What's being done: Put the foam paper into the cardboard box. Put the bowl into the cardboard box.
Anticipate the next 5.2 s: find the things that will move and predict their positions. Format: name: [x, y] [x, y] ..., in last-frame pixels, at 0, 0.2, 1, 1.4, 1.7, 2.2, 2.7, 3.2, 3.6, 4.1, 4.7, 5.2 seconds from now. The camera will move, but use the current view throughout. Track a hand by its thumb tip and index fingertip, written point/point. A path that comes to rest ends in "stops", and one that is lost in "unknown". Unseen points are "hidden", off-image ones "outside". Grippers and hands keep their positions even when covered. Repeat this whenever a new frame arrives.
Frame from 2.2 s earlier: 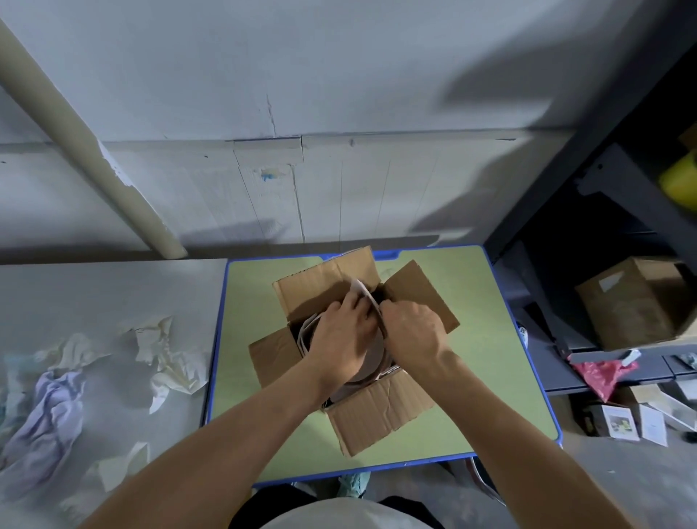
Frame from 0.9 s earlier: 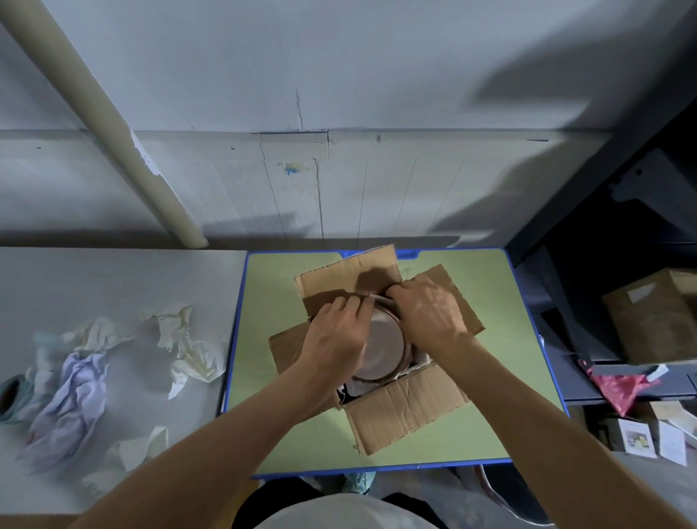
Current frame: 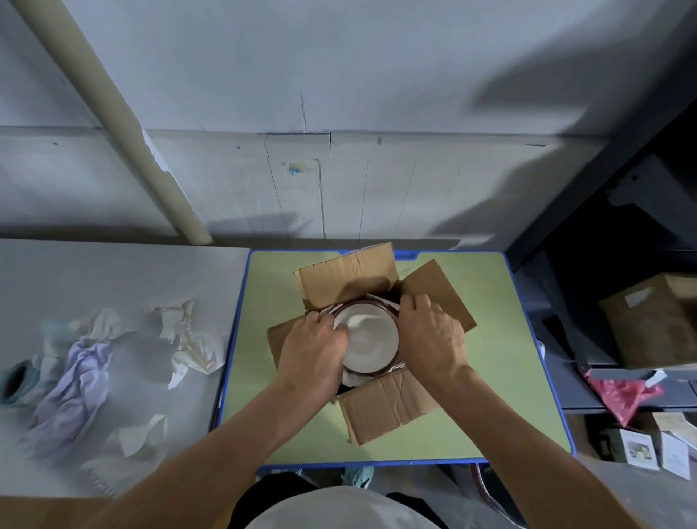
crumpled white paper: [131, 453] [131, 453] [131, 453] [131, 453] [131, 453] [125, 427] [166, 364] [199, 318] [304, 296] [407, 281] [383, 295] [378, 301]
white foam sheet: [383, 302] [382, 304] [410, 336] stops
left hand: [332, 351]/[338, 336] [332, 349]/[339, 339] [270, 314]/[265, 318] [162, 347]/[161, 343] [136, 438]/[129, 400] [147, 380]/[144, 380] [176, 353]/[167, 357] [208, 329]/[219, 307] [294, 300]/[295, 299] [389, 320]/[399, 292] [381, 320]/[387, 304] [373, 326]/[390, 302]
right hand: [415, 324]/[409, 309] [419, 335]/[410, 319] [294, 303]/[285, 296] [204, 340]/[202, 329] [185, 381]/[185, 365] [147, 409]/[168, 372] [203, 345]/[176, 344] [224, 318]/[226, 302] [307, 294]/[312, 287] [424, 282]/[408, 280] [391, 300]/[387, 291] [395, 304]/[390, 299]

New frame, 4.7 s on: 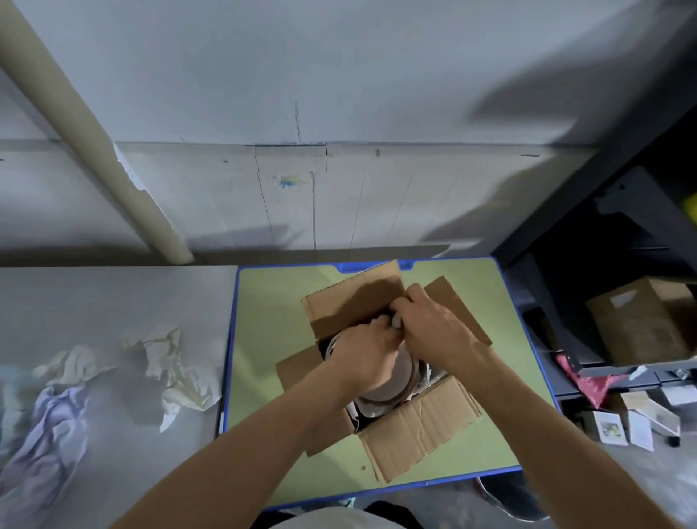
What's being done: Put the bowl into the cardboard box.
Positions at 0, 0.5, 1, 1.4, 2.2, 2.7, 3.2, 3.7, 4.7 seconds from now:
crumpled cream paper: [188, 390] [188, 390] [188, 390] [186, 389] [181, 387] [229, 371] [417, 319] [420, 311] [395, 324]
left hand: [395, 346]/[398, 327] [386, 352]/[401, 324] [387, 349]/[399, 331] [223, 343]/[227, 342] [176, 396]/[168, 386] [220, 347]/[228, 349] [365, 333]/[377, 321] [396, 350]/[406, 324] [391, 355]/[399, 328]
right hand: [403, 324]/[397, 313] [408, 327]/[402, 322] [408, 313]/[392, 305] [270, 339]/[249, 332] [190, 400]/[195, 384] [236, 390]/[206, 328] [404, 330]/[411, 298] [434, 313]/[424, 295] [415, 330]/[408, 317]

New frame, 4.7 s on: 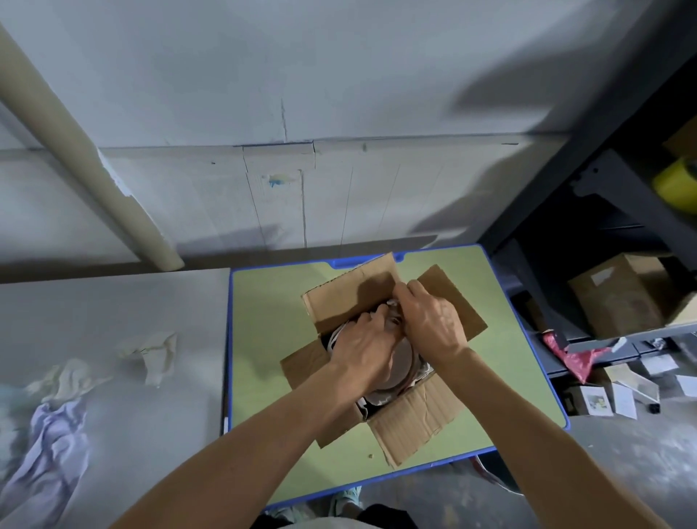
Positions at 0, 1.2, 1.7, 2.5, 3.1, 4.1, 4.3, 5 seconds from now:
crumpled cream paper: [155, 356] [155, 356] [155, 356] [155, 356] [185, 336] [403, 299] [413, 296] [395, 310]
left hand: [391, 343]/[397, 317] [387, 351]/[398, 317] [337, 317]/[339, 313] [170, 378]/[136, 330] [183, 345]/[185, 336] [395, 289]/[387, 290] [374, 298]/[376, 301] [376, 327]/[383, 318]
right hand: [412, 317]/[405, 305] [375, 301]/[376, 326] [351, 280]/[340, 274] [179, 382]/[173, 343] [183, 355]/[192, 342] [418, 302]/[402, 276] [435, 295]/[413, 287] [411, 319]/[406, 309]

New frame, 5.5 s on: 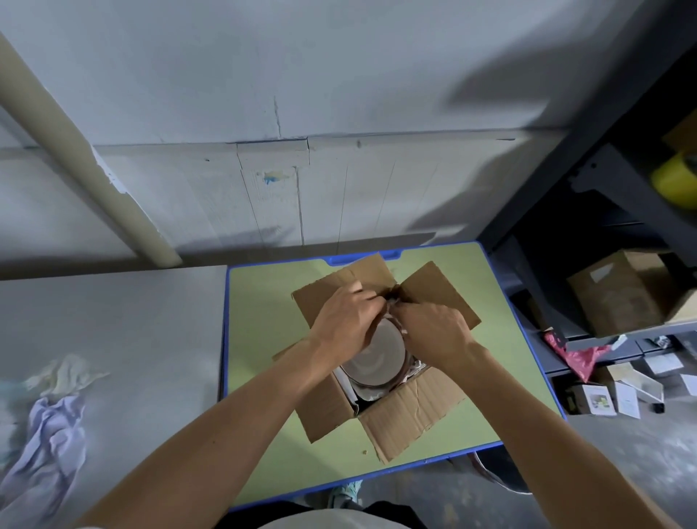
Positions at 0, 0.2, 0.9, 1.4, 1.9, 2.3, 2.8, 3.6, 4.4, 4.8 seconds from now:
crumpled cream paper: [65, 376] [65, 376] [65, 376] [65, 376] [92, 357] [152, 337] [278, 318] [455, 297] [454, 314] [449, 316]
left hand: [368, 324]/[372, 320] [373, 325]/[375, 320] [182, 348]/[188, 357] [57, 426]/[29, 396] [83, 375]/[84, 354] [146, 359]/[146, 331] [281, 332]/[271, 299] [435, 344]/[452, 338] [425, 345]/[425, 341] [403, 338]/[425, 344]
right hand: [407, 325]/[395, 319] [401, 320]/[397, 320] [230, 336]/[213, 333] [118, 417]/[99, 401] [148, 386]/[135, 366] [133, 359]/[138, 314] [274, 321]/[270, 310] [451, 308]/[447, 292] [457, 324]/[447, 304] [449, 330]/[445, 301]

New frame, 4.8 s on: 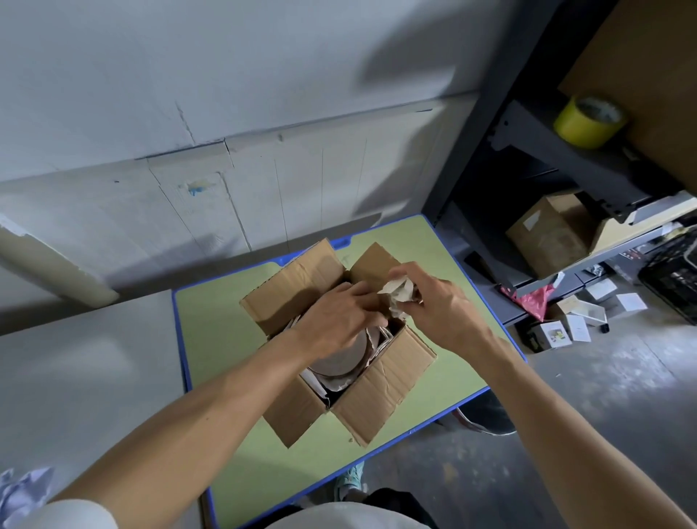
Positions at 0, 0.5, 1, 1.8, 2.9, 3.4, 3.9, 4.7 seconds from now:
crumpled cream paper: [399, 291] [376, 323] [379, 329] hidden hidden hidden hidden hidden
crumpled lavender paper: outside outside outside outside outside [88, 420] [250, 325] [416, 304]
left hand: [362, 322]/[384, 323] [348, 307]/[354, 313] [352, 318]/[365, 318] [335, 316]/[357, 307] outside/[46, 521] [101, 421]/[83, 384] [266, 325]/[253, 301] [400, 327]/[385, 308]
right hand: [401, 304]/[392, 277] [398, 330]/[381, 327] [368, 364]/[384, 343] [368, 318]/[365, 319] [129, 490]/[118, 481] [98, 460]/[115, 409] [270, 329]/[261, 306] [432, 295]/[406, 293]

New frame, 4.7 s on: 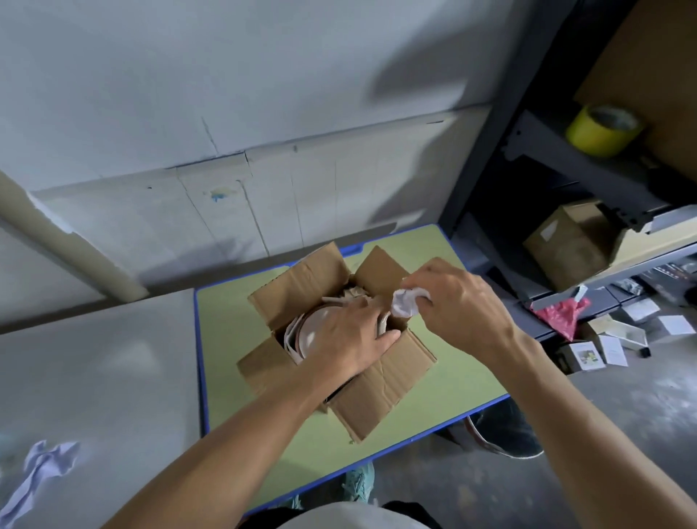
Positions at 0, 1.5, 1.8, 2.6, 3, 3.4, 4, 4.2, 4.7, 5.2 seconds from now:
crumpled lavender paper: [407, 302] [364, 321] [370, 326] [374, 321] [377, 325] [378, 328] [370, 334] hidden hidden hidden
left hand: [398, 328]/[385, 309] [372, 317]/[372, 306] [373, 316]/[371, 310] [371, 319]/[373, 310] [370, 318]/[372, 310] [377, 322]/[364, 313] [369, 338]/[369, 335] [301, 342]/[290, 335] [301, 336]/[284, 330] [297, 335]/[280, 333]
right hand: [427, 296]/[402, 293] [394, 336]/[386, 332] [386, 329]/[378, 321] [392, 346]/[374, 345] [401, 370]/[387, 339] [403, 357]/[379, 333] [400, 349]/[381, 333] [374, 321]/[373, 311] [348, 318]/[337, 304] [359, 322]/[347, 312]

